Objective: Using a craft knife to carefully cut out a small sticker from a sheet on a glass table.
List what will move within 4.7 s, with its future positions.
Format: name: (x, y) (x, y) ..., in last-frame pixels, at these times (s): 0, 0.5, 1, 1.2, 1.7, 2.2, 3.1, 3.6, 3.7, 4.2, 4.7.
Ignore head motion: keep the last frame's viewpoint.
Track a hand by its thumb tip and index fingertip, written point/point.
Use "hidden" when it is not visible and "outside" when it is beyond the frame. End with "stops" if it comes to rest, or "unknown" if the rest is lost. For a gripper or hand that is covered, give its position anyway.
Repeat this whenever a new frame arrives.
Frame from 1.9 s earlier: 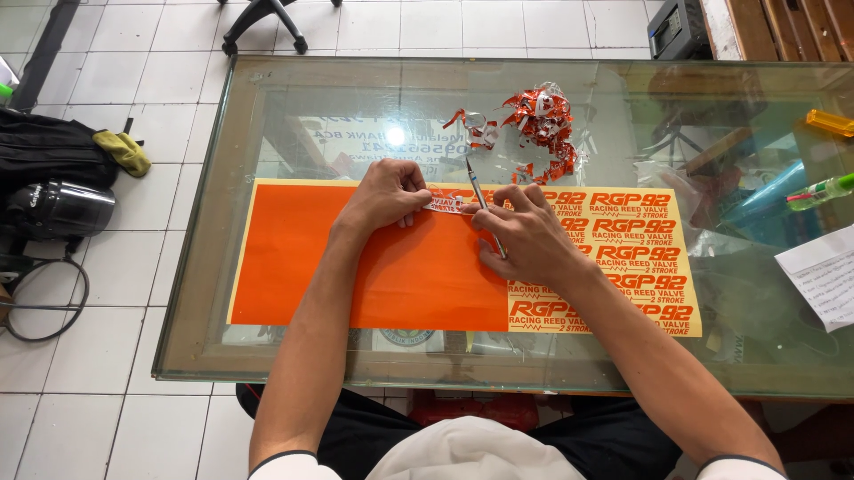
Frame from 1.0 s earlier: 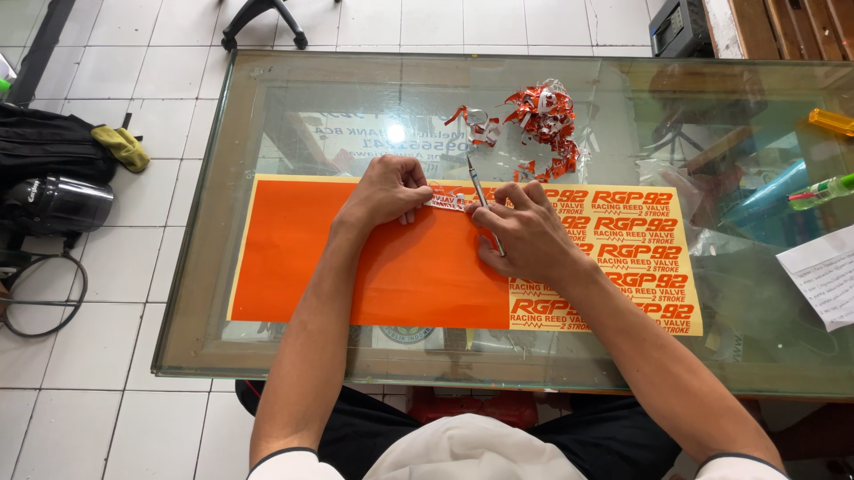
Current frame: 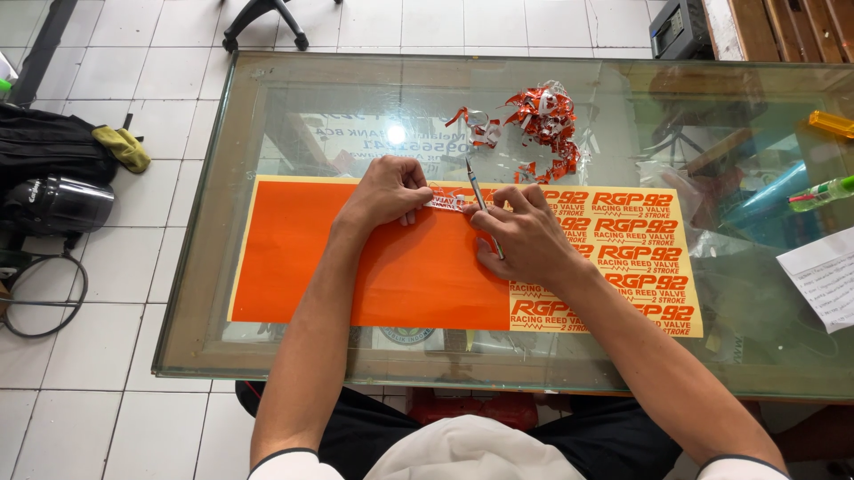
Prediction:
right hand: (481, 241)/(474, 228) (481, 241)/(479, 229) (480, 240)/(478, 230) (481, 240)/(480, 229) (480, 240)/(478, 229) (481, 239)/(480, 230) (479, 240)/(478, 229) (480, 238)/(479, 229) (480, 238)/(478, 229) (478, 240)/(478, 231) (457, 254)/(477, 228)

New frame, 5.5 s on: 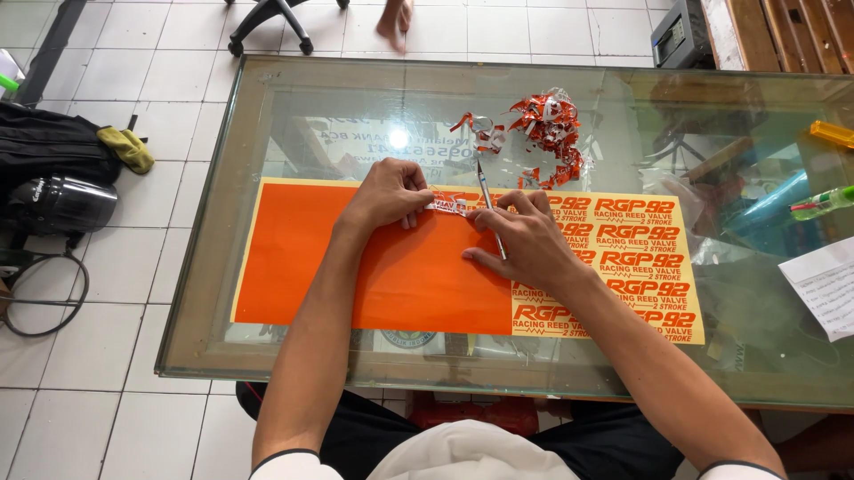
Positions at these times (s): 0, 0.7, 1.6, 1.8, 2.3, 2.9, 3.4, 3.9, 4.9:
silver craft knife: (491, 209) (492, 210) (491, 209) (490, 209) (491, 208) (491, 210) (531, 192) (519, 199) (517, 195)
right hand: (464, 251)/(476, 234) (465, 249)/(479, 234) (465, 248)/(479, 234) (465, 250)/(479, 235) (465, 249)/(479, 234) (464, 248)/(476, 233) (526, 199)/(496, 178) (506, 201)/(499, 196) (502, 197)/(503, 195)

